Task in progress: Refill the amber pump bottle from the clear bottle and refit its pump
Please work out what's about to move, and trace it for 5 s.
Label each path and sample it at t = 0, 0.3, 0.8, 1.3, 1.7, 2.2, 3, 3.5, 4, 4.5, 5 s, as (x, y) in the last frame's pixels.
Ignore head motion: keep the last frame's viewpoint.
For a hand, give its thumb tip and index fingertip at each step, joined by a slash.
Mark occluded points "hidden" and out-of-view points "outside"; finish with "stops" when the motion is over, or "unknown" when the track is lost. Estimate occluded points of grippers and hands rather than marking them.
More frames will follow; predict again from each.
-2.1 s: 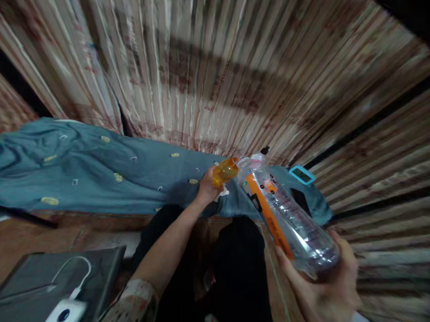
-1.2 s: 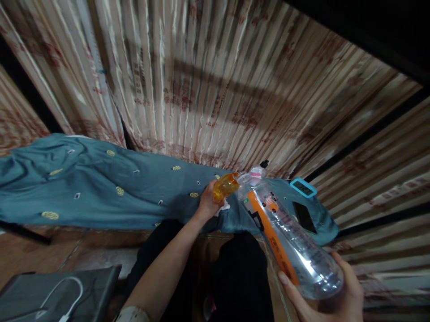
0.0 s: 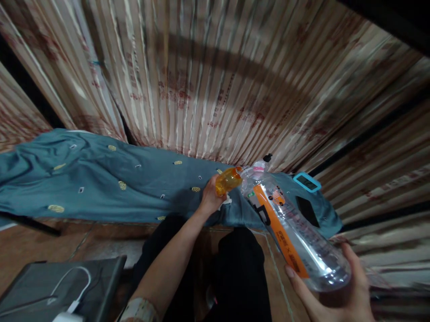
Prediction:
right hand: (282, 266)/(346, 246) (285, 267)/(354, 249) stops

